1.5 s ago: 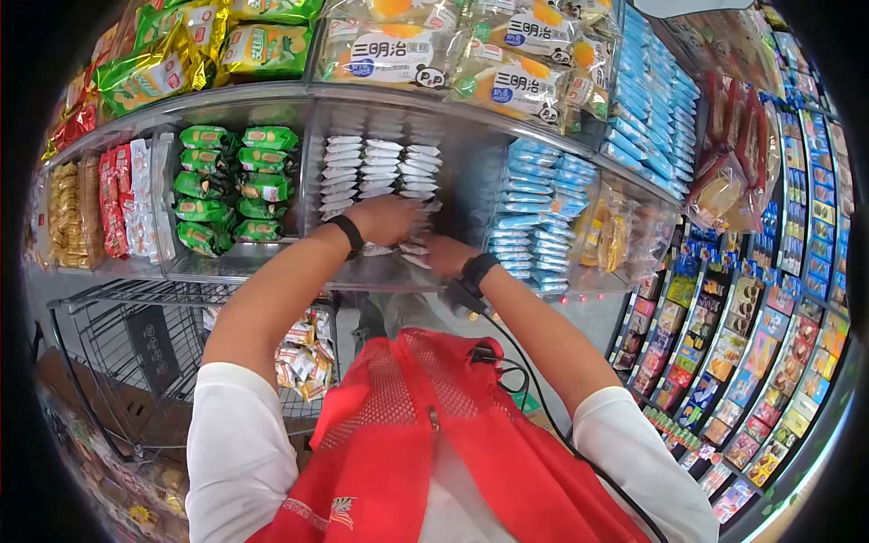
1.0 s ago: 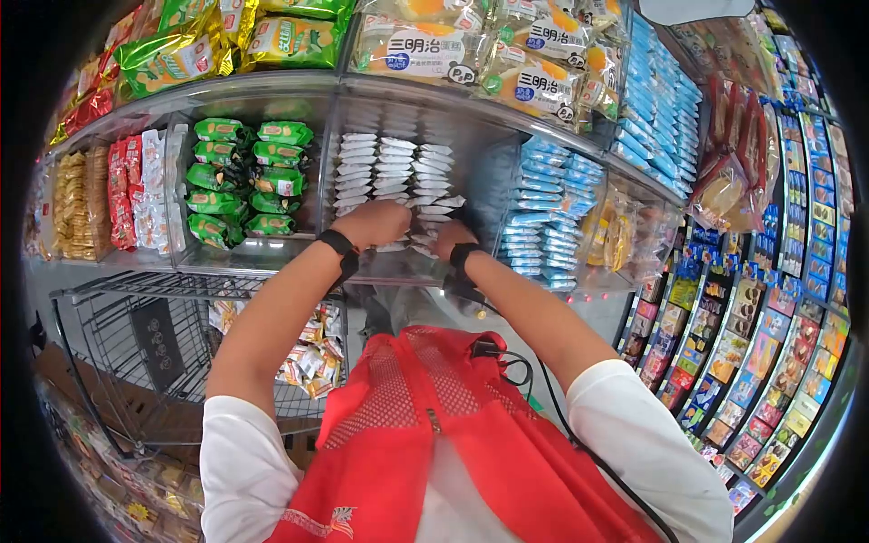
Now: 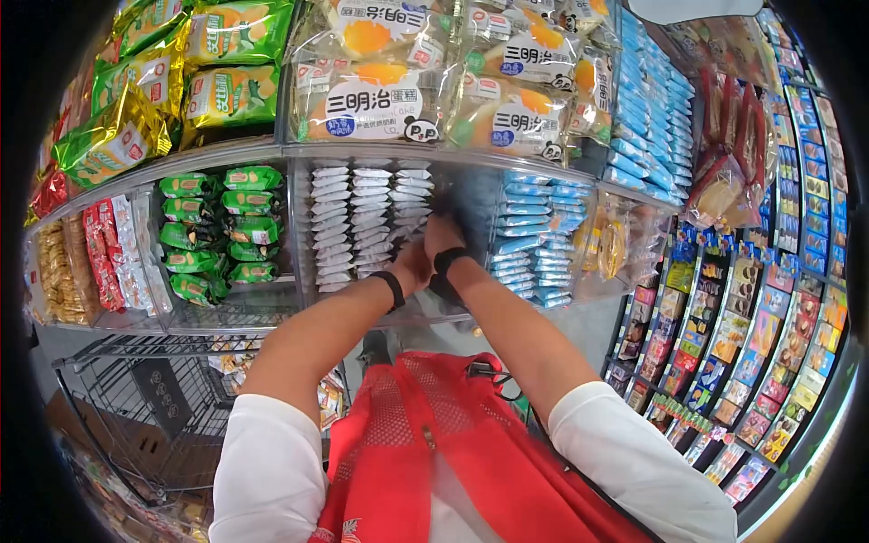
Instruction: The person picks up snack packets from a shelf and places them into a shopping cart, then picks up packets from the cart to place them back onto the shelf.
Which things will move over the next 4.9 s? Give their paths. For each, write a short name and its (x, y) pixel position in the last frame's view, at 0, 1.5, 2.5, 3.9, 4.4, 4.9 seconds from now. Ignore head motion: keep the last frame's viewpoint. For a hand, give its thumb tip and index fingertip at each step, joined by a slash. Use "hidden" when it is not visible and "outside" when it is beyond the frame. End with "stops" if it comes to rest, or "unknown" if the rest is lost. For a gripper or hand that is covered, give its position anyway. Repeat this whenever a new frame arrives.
white and orange snack packet: hidden (491, 265) (439, 259) (447, 261) (463, 235) (432, 191)
left hand: (430, 266)/(437, 255) (433, 248)/(438, 239) (369, 298)/(370, 291) (432, 231)/(437, 225) (430, 241)/(448, 228) (415, 221)/(424, 207)
right hand: (428, 233)/(434, 226) (505, 277)/(512, 271) (434, 262)/(443, 253) (445, 272)/(442, 259) (483, 250)/(487, 234) (455, 191)/(452, 188)

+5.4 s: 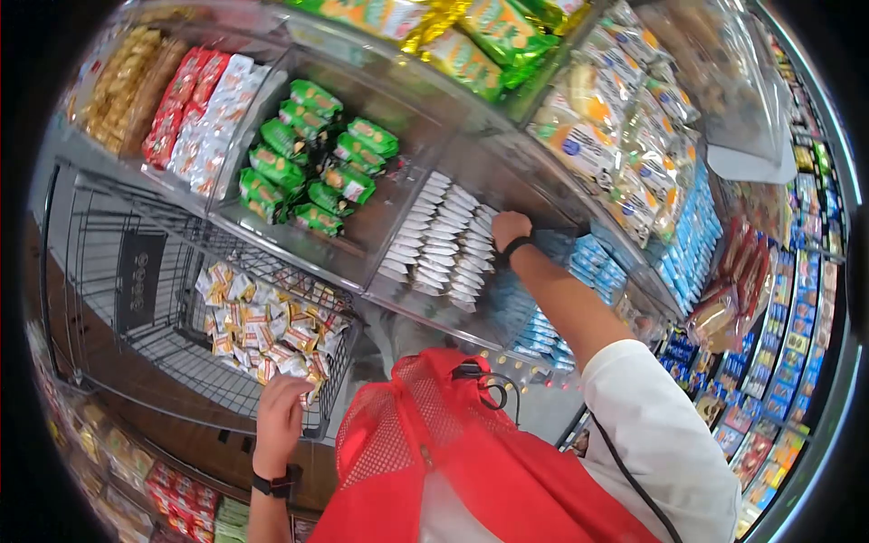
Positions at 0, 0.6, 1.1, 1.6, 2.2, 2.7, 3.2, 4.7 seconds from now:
small bunch of white and orange snack packets: hidden hidden hidden hidden hidden (248, 340) (249, 332) (336, 523)
left hand: (298, 400)/(309, 389) outside unknown
right hand: (502, 225)/(500, 227) (477, 253)/(488, 262) (384, 351)/(388, 355) (299, 348)/(304, 342) (252, 322)/(247, 305) (246, 337)/(242, 331) (264, 345)/(259, 340) outside/(379, 539)

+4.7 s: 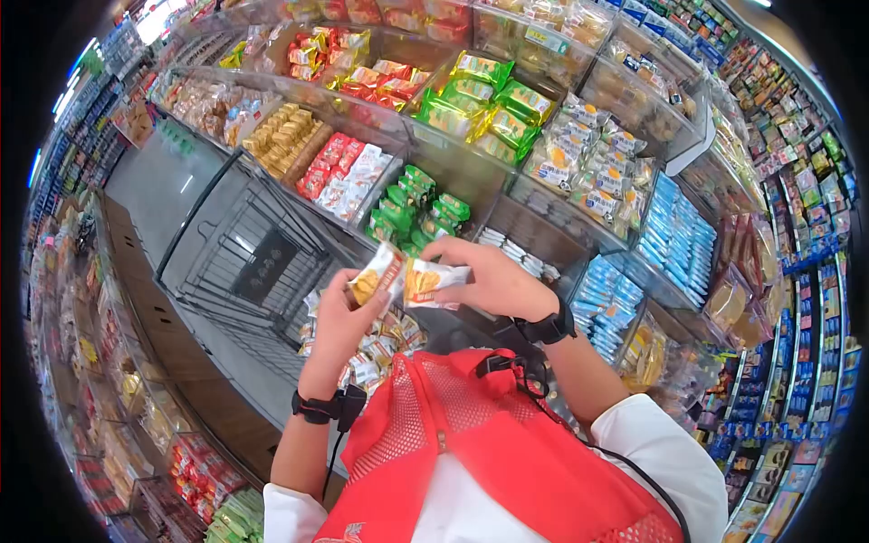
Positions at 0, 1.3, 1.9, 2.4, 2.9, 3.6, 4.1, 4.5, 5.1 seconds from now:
small bunch of white and orange snack packets: (407, 280) (547, 254) (540, 266) (539, 268) (538, 270) hidden hidden hidden hidden
bunch of white and orange snack packets: hidden hidden hidden hidden hidden hidden hidden (384, 343) (331, 344)
left hand: (382, 293)/(380, 279) (414, 313)/(414, 309) (383, 344)/(387, 344) (384, 345)/(389, 345) (383, 333)/(388, 333) (367, 390)/(373, 392) (405, 329)/(386, 321) (410, 333)/(394, 322) (333, 351)/(319, 335)
right hand: (439, 296)/(430, 267) (545, 259)/(554, 242) (546, 266)/(546, 265) (543, 272)/(542, 272) (544, 271)/(543, 270) (543, 288)/(546, 286) (557, 301)/(554, 302) (569, 327)/(563, 328) (404, 262)/(394, 256)

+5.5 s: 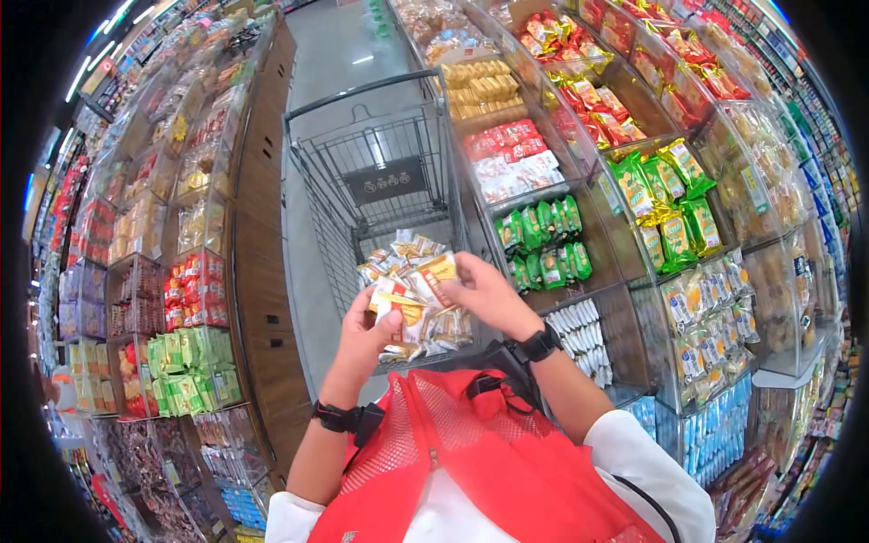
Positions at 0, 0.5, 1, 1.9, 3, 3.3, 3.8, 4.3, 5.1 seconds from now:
bunch of white and orange snack packets: (411, 295) (379, 287) (421, 282) (432, 267) (493, 312) (545, 338) (596, 366) (605, 364) (607, 367)
left hand: (398, 313)/(389, 285) (384, 292)/(359, 270) (383, 293)/(385, 281) (455, 300)/(398, 250) (476, 289)/(498, 280) (539, 318)/(551, 315) (557, 339)/(554, 340) (426, 303)/(438, 318) (396, 317)/(408, 326)
right hand: (442, 285)/(438, 267) (407, 315)/(410, 281) (460, 286)/(469, 259) (457, 273)/(444, 269) (499, 331)/(510, 296) (539, 353)/(556, 322) (591, 375)/(605, 366) (603, 373)/(604, 371) (604, 374)/(609, 371)

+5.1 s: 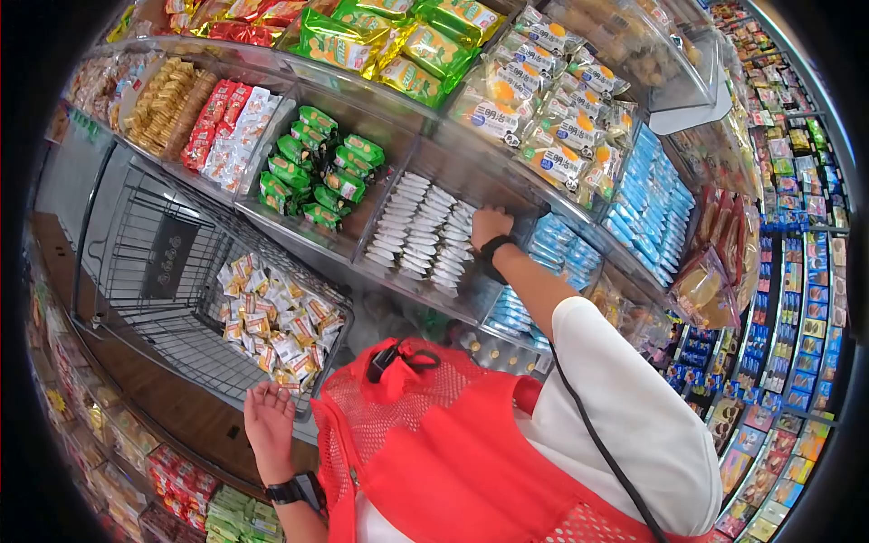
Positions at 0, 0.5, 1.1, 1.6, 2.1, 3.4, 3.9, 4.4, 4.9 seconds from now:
bunch of white and orange snack packets: hidden hidden hidden hidden hidden hidden (267, 347) (254, 350) (221, 437)
left hand: (248, 391)/(264, 386) (250, 390)/(266, 385) (247, 390)/(261, 386) (240, 403)/(253, 398) (245, 404)/(258, 399) (274, 417)/(283, 413) (295, 350)/(268, 331) (273, 347)/(255, 345) (227, 438)/(215, 413)
right hand: (481, 228)/(484, 221) (473, 235)/(475, 233) (481, 215)/(501, 214) (467, 247)/(472, 241) (471, 245)/(478, 229) (448, 251)/(459, 257) (467, 264)/(465, 263) (450, 277)/(441, 271) (239, 446)/(210, 418)

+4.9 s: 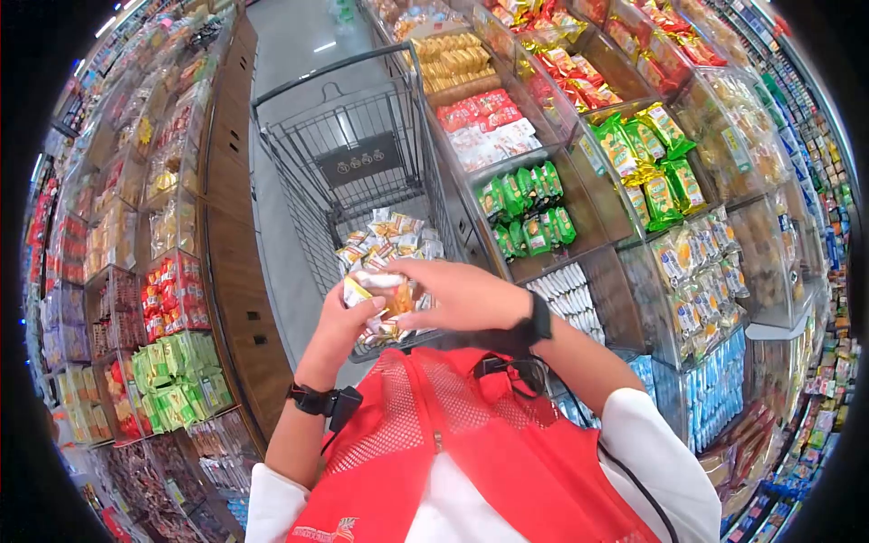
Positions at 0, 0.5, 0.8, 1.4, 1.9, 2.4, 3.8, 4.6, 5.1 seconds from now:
bunch of white and orange snack packets: (377, 292) (307, 344) (293, 346) (411, 342) (509, 366) (630, 364) hidden hidden hidden
left hand: (381, 298)/(380, 276) (258, 324)/(288, 322) (246, 331)/(283, 308) (397, 337)/(415, 303) (495, 373)/(511, 353) (576, 347)/(571, 355) (379, 323)/(383, 318) (331, 453)/(335, 454) (331, 469)/(334, 470)
right hand: (409, 308)/(400, 271) (337, 358)/(331, 320) (303, 356)/(315, 328) (411, 365)/(432, 337) (501, 381)/(519, 365) (628, 376)/(641, 373) (568, 353)/(570, 354) (570, 354)/(575, 352) (428, 306)/(419, 287)

